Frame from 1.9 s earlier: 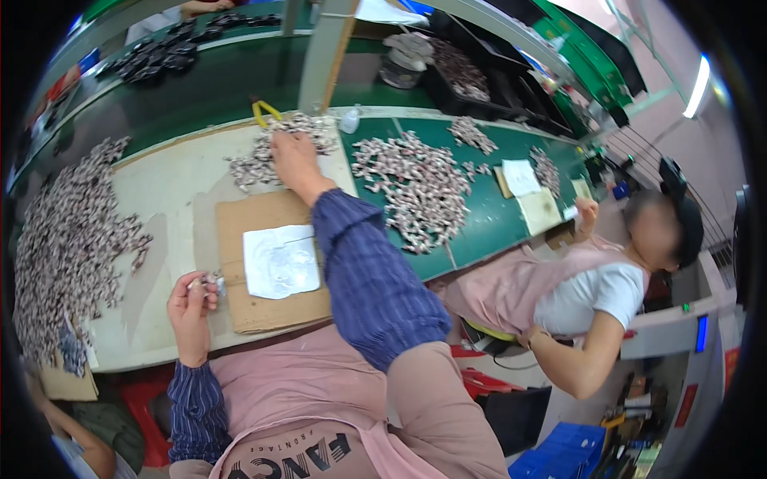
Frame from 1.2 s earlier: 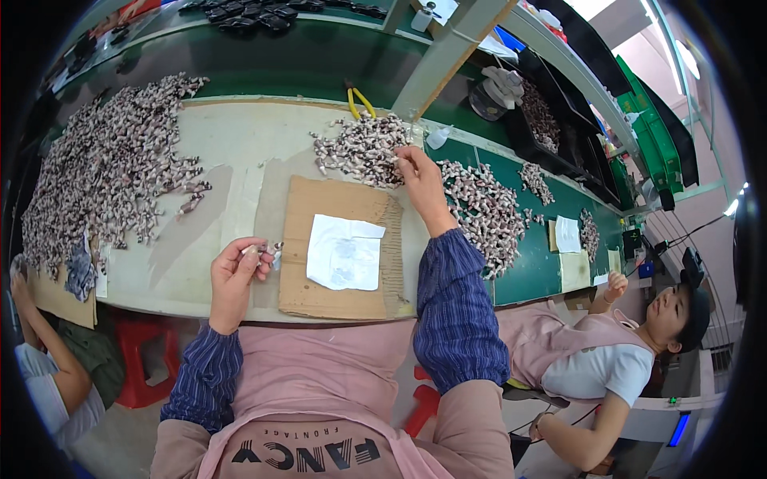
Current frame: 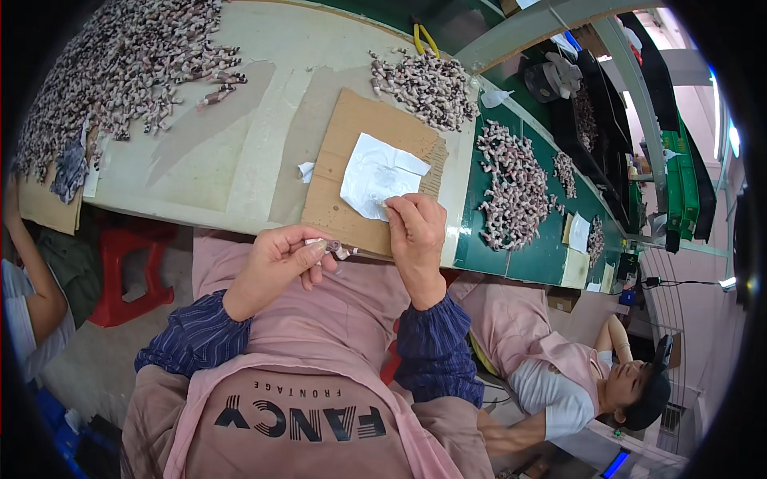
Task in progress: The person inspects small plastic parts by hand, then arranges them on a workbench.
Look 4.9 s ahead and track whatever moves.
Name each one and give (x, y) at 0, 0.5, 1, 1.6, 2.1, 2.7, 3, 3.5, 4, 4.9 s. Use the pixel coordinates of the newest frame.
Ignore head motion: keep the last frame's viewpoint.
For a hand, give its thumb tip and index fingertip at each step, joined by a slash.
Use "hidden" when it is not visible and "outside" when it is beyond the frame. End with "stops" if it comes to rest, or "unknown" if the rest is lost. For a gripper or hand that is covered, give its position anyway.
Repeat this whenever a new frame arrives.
small purple and white plastic figure: (332, 248) (340, 245) (343, 236) (344, 247) (338, 250) (319, 255) (355, 264) (307, 238) (290, 152) hidden
tiny white plastic limb piece: (383, 205) (390, 208) (374, 234) (356, 248) hidden hidden hidden hidden hidden hidden
left hand: (320, 244)/(333, 243) (328, 242)/(336, 245) (334, 232)/(337, 239) (337, 240)/(338, 248) (329, 244)/(330, 247) (314, 240)/(300, 270) (353, 256)/(333, 273) (300, 217)/(290, 244) (272, 139)/(280, 156) (348, 79)/(356, 76)
right hand: (391, 210)/(393, 203) (396, 214)/(398, 204) (385, 238)/(392, 230) (363, 257)/(365, 247) (356, 259)/(361, 253) (341, 271)/(352, 270) (366, 276)/(371, 271) (330, 256)/(342, 251) (408, 201)/(411, 185) (452, 142)/(455, 139)

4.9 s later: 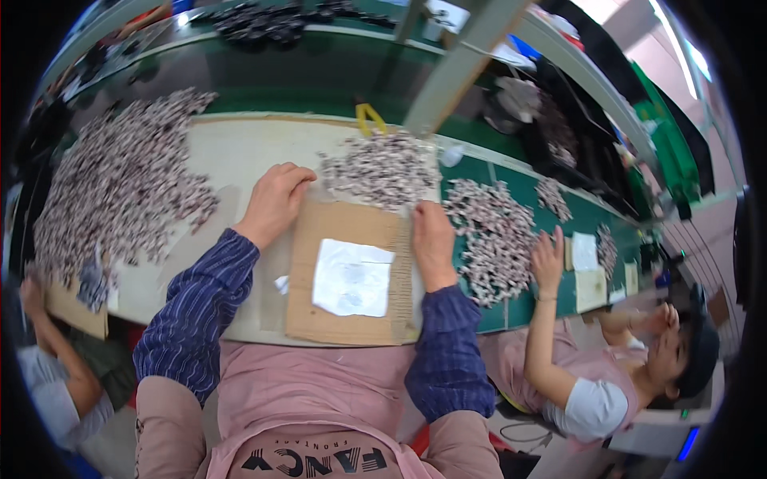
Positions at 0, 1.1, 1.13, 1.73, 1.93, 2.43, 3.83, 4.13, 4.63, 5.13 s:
small purple and white plastic figure: hidden (243, 187) (236, 199) (286, 324) (286, 331) (303, 343) (324, 336) (324, 342) (308, 341) (257, 273)
tiny white plastic limb piece: hidden (420, 215) (407, 220) (314, 335) (310, 338) (371, 310) (335, 335) (329, 341) hidden hidden
left hand: (296, 188)/(301, 182) (249, 189)/(254, 190) (247, 203)/(253, 203) (309, 328)/(302, 327) (307, 332)/(303, 334) (301, 343)/(309, 334) (315, 334)/(321, 336) (314, 338)/(317, 340) (301, 334)/(306, 338) (241, 274)/(248, 275)
right hand: (413, 213)/(415, 209) (413, 219)/(417, 217) (406, 225)/(411, 221) (323, 344)/(321, 333) (321, 351)/(320, 341) (377, 316)/(377, 309) (346, 339)/(346, 332) (340, 347)/(338, 340) (323, 340)/(322, 331) (353, 169)/(368, 137)

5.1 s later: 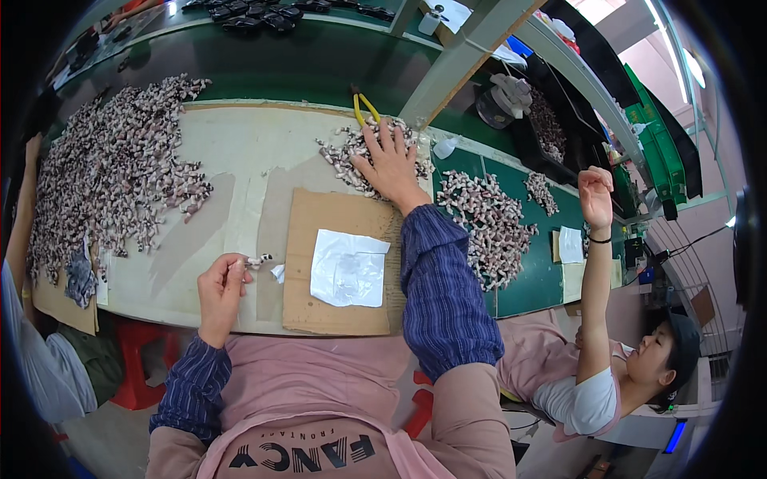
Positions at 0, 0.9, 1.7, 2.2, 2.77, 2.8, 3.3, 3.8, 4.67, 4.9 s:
small purple and white plastic figure: (255, 261) (225, 237) hidden hidden hidden hidden hidden hidden hidden hidden
small purple and white plastic figure: hidden hidden hidden (324, 156) (310, 183) (309, 185) (292, 219) (284, 333) (311, 332) (319, 326)
tiny white plastic limb piece: hidden hidden (417, 239) (408, 266) (407, 264) (405, 263) (406, 267) (361, 292) (359, 292) (355, 308)
left hand: (240, 262)/(247, 262) (210, 235)/(212, 230) (250, 193)/(253, 186) (316, 152)/(320, 148) (301, 170)/(304, 162) (306, 169)/(310, 162) (288, 210)/(295, 209) (273, 326)/(277, 318) (296, 330)/(300, 323) (305, 324)/(307, 320)
right hand: (354, 159)/(369, 128) (418, 182)/(410, 167) (422, 244)/(423, 239) (416, 271)/(418, 265) (414, 271)/(414, 264) (413, 270)/(414, 264) (413, 272)/(416, 267) (371, 297)/(370, 290) (373, 300)/(363, 289) (362, 316)/(360, 306)

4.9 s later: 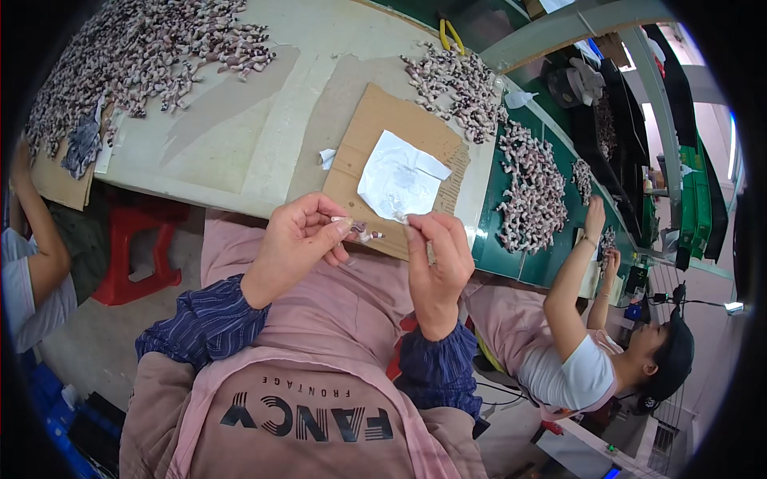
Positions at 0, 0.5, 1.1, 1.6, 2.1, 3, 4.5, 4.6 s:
small purple and white plastic figure: (358, 229) (361, 233) (353, 259) (348, 279) (240, 126) hidden (231, 95) (231, 95)
tiny white plastic limb piece: (403, 219) (372, 233) (362, 260) (352, 278) hidden hidden hidden hidden
small purple and white plastic figure: hidden hidden hidden hidden hidden (401, 77) (320, 228) (323, 231)
tiny white plastic limb piece: hidden hidden hidden hidden hidden (477, 133) (399, 207) (399, 206)
left hand: (344, 223)/(345, 218) (346, 225)/(344, 222) (345, 246)/(341, 253) (337, 267)/(327, 276) (232, 115)/(214, 128) (391, 78)/(394, 73) (311, 217)/(329, 208) (313, 220)/(330, 210)
right hand: (407, 231)/(411, 218) (384, 245)/(389, 231) (358, 266)/(362, 254) (350, 284)/(354, 270) (462, 173)/(462, 160) (474, 140)/(481, 140) (411, 214)/(412, 204) (411, 215)/(411, 204)

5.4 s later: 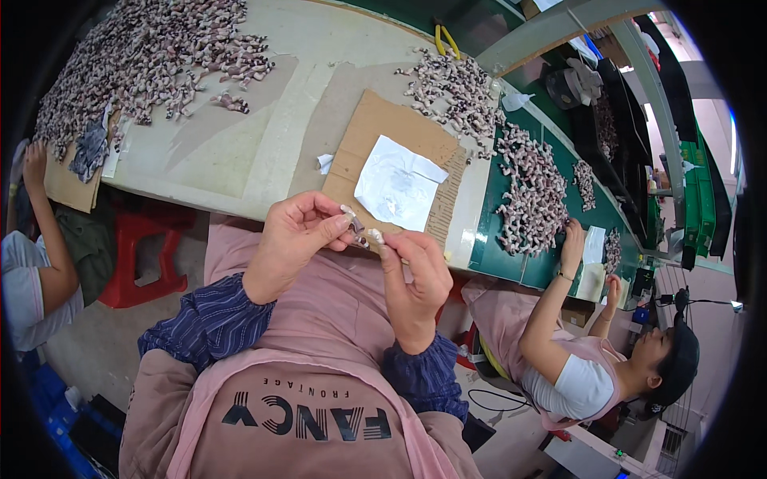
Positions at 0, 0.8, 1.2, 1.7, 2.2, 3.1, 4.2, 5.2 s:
small purple and white plastic figure: (356, 228) (353, 241) (346, 263) (336, 241) (204, 94) hidden hidden hidden
tiny white plastic limb piece: (375, 237) (367, 246) (356, 264) (345, 242) hidden hidden hidden hidden
handful of purple and white plastic figures: hidden hidden hidden hidden hidden hidden (555, 197) (556, 71)
left hand: (344, 219)/(345, 213) (345, 235)/(344, 233) (341, 252)/(328, 281) (310, 224)/(307, 250) (210, 91)/(208, 90) (437, 143)/(454, 108) (566, 176)/(550, 185) (547, 47)/(545, 48)
right hand: (385, 247)/(392, 236) (369, 254)/(375, 244) (358, 272)/(362, 262) (354, 270)/(359, 249) (483, 465)/(480, 450) (547, 471)/(541, 476) (554, 196)/(569, 198) (566, 71)/(565, 60)

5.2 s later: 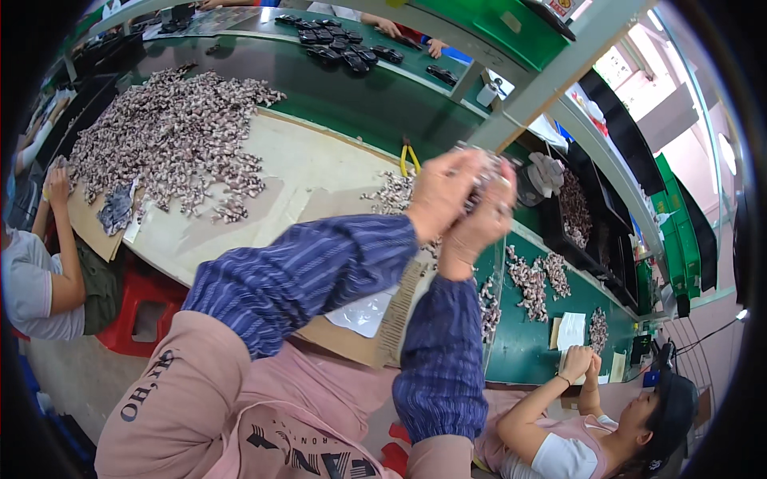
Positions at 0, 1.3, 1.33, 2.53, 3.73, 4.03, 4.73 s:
handful of purple and white plastic figures: (478, 177) (321, 174) (319, 173) (334, 176) stops
handful of purple and white plastic figures: hidden (486, 283) (486, 283) (494, 299) (494, 306) (501, 295) (517, 278)
left hand: (470, 156)/(475, 155) (308, 147)/(319, 139) (303, 147)/(314, 138) (442, 317)/(479, 270) (501, 281)/(503, 257) (506, 279)/(502, 270) (516, 258)/(515, 256)
right hand: (490, 174)/(493, 161) (338, 165)/(370, 153) (338, 171)/(368, 154) (501, 271)/(517, 261) (455, 330)/(511, 309) (466, 304)/(514, 286) (509, 268)/(520, 263)

